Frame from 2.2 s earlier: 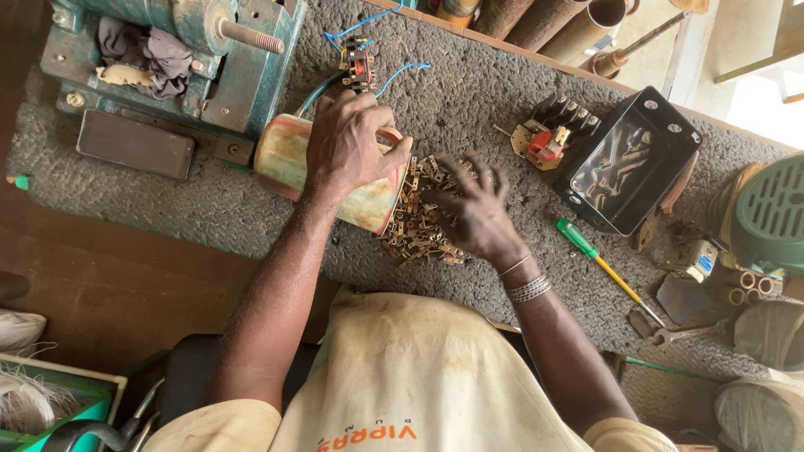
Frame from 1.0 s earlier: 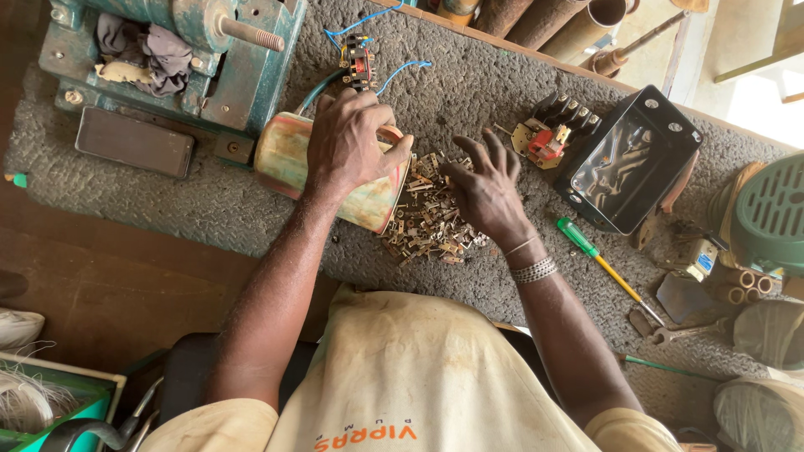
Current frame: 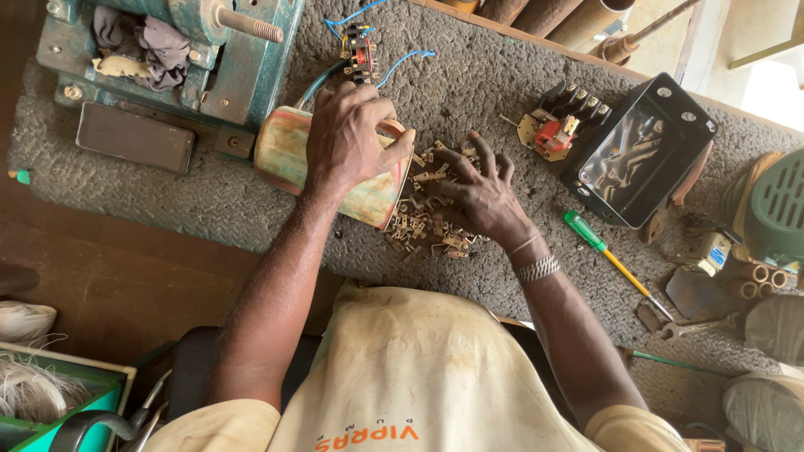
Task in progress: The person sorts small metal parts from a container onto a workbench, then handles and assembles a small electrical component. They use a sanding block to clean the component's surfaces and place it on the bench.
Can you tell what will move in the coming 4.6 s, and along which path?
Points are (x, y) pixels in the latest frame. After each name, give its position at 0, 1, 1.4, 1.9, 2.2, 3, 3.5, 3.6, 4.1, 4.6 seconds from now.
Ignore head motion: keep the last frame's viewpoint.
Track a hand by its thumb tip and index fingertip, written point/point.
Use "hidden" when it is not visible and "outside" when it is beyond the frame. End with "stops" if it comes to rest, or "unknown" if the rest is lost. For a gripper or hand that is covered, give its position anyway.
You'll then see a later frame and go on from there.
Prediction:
pile of small metal parts: (431, 205) (434, 204) (434, 202) (433, 200) (436, 201) (445, 199) stops
right hand: (432, 222)/(428, 200) (472, 215)/(454, 213) (474, 207)/(450, 196) (474, 209)/(452, 201) (472, 200)/(451, 172) (491, 214)/(466, 213) (493, 215)/(469, 196) (486, 231)/(465, 227) (484, 228)/(443, 216) (489, 220)/(451, 197)

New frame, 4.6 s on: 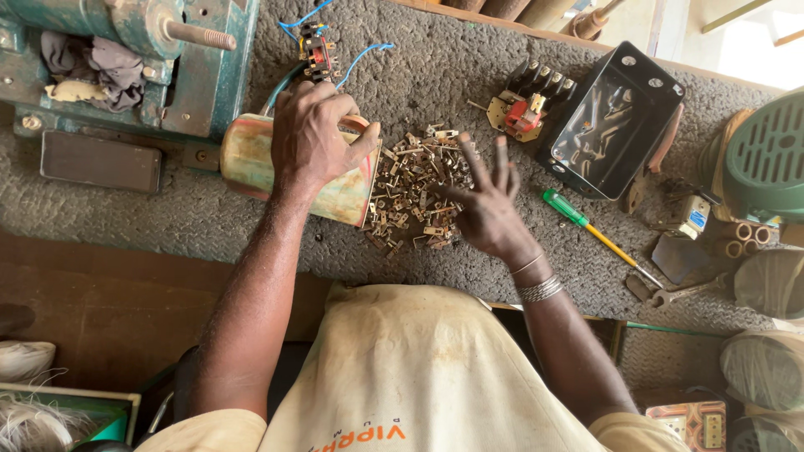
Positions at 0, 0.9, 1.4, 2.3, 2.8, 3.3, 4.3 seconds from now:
right hand: (468, 209)/(427, 189) (389, 245)/(367, 204) (415, 201)/(404, 184) (309, 201)/(296, 171) (392, 218)/(383, 203) (446, 210)/(431, 196) (425, 228)/(426, 216)

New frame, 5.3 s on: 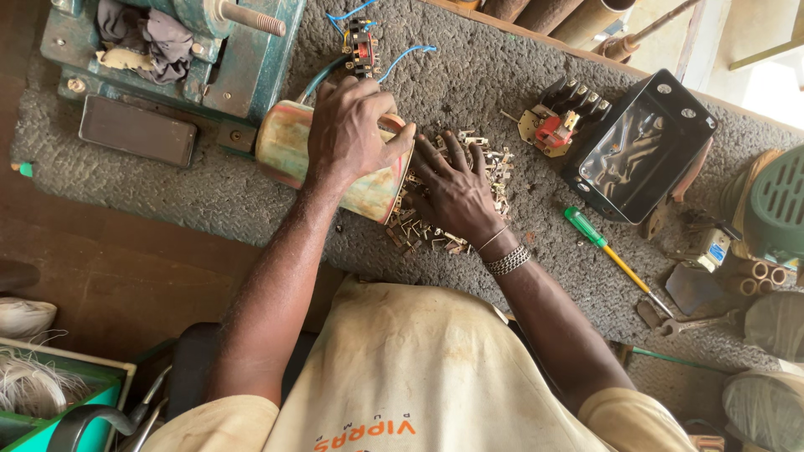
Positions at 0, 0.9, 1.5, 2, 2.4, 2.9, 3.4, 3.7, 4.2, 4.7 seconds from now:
multicolored plastic mug: (333, 161) (331, 160) (332, 162) (333, 160) (332, 158) (329, 152) (343, 148) (334, 155) (338, 158) (321, 155)
pile of small metal parts: (448, 198) (441, 199) (438, 200) (447, 200) (449, 194) (449, 194) (450, 188) (436, 196) (443, 201) (457, 218)
left hand: (413, 129)/(384, 123) (412, 129)/(384, 126) (412, 131)/(384, 123) (410, 128)/(381, 124) (412, 130)/(385, 122) (410, 127)/(384, 122) (420, 119)/(395, 114) (413, 121)/(386, 120) (413, 125)/(391, 120) (357, 85)/(351, 91)
right hand: (407, 196)/(413, 150) (450, 186)/(424, 172) (426, 188)/(422, 183) (439, 184)/(419, 177) (488, 132)/(470, 124) (525, 92)/(522, 98) (439, 231)/(450, 156) (444, 228)/(444, 191) (451, 207)/(459, 175) (361, 183)/(352, 155)

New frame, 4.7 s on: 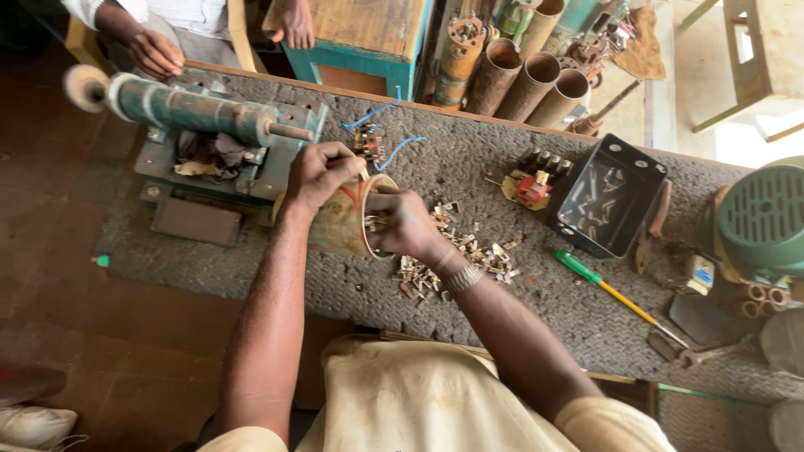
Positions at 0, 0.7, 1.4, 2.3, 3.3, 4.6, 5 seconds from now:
multicolored plastic mug: (337, 216) (320, 206) (303, 217) stops
pile of small metal parts: (452, 254) (445, 249) (436, 233) (453, 224) (444, 241) (280, 219) (403, 258)
left hand: (361, 162)/(356, 169) (253, 178)/(269, 181) (357, 285)/(345, 279) (464, 236)/(441, 205) (449, 200)/(438, 222) (249, 184)/(276, 181) (341, 211)/(325, 201)
right hand: (370, 237)/(361, 215) (472, 264)/(490, 207) (428, 257)/(435, 209) (436, 265)/(442, 215) (432, 242)/(437, 227) (288, 190)/(272, 189) (420, 190)/(411, 182)

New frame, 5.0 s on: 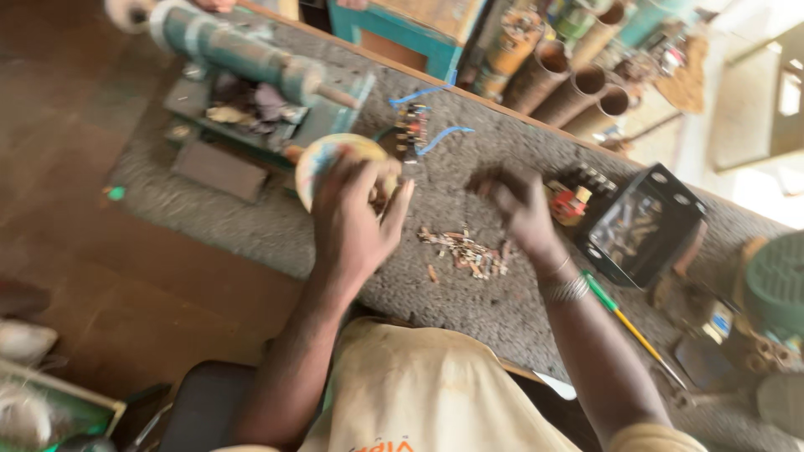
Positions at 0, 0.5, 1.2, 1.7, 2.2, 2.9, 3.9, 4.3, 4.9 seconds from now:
pile of small metal parts: (466, 252) (466, 249) (483, 260) (488, 271) (494, 270) (502, 268) (354, 180) (338, 187) (500, 258)
left hand: (413, 191)/(398, 177) (455, 270)/(440, 224) (459, 257)/(449, 223) (453, 258)/(467, 236) (440, 267)/(454, 256) (434, 264)/(439, 263) (354, 180)/(350, 164) (334, 192)/(337, 167) (364, 209)/(381, 184)
right hand: (484, 186)/(475, 175) (454, 262)/(482, 216) (472, 275)/(482, 234) (485, 281)/(478, 268) (493, 273)/(491, 259) (527, 236)/(519, 242) (367, 127)/(355, 146) (355, 171)/(345, 172) (493, 201)/(473, 194)

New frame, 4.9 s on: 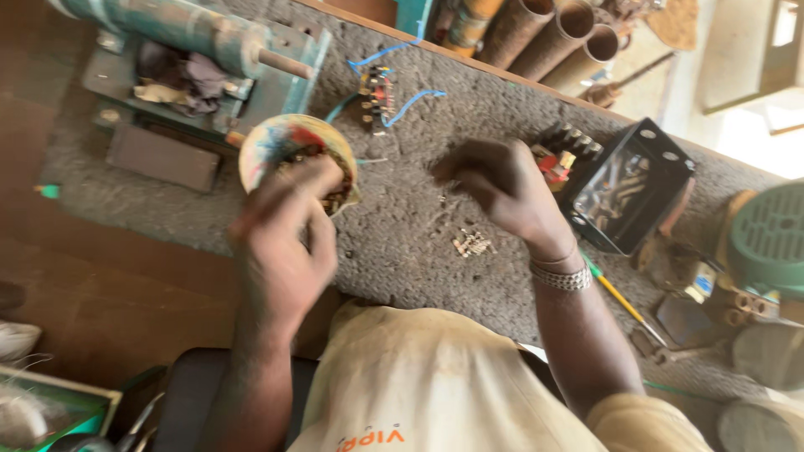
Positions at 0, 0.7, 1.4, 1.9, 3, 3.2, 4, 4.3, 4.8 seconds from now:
pile of small metal parts: (472, 242) (483, 229) (492, 251) (489, 252) (489, 252) (489, 252) (479, 250) (540, 255) (348, 140)
left hand: (313, 202)/(329, 173) (461, 244)/(477, 214) (454, 233)/(459, 230) (456, 234)/(456, 237) (478, 231)/(467, 235) (474, 217)/(470, 227) (455, 250)/(458, 247) (456, 228)/(457, 230) (288, 110)/(303, 106)
right hand: (463, 180)/(440, 173) (478, 260)/(472, 232) (502, 283)/(494, 263) (516, 256)/(515, 252) (518, 256)/(511, 264) (542, 256)/(530, 265) (496, 255)/(499, 256) (549, 238)/(534, 242) (384, 62)/(356, 101)

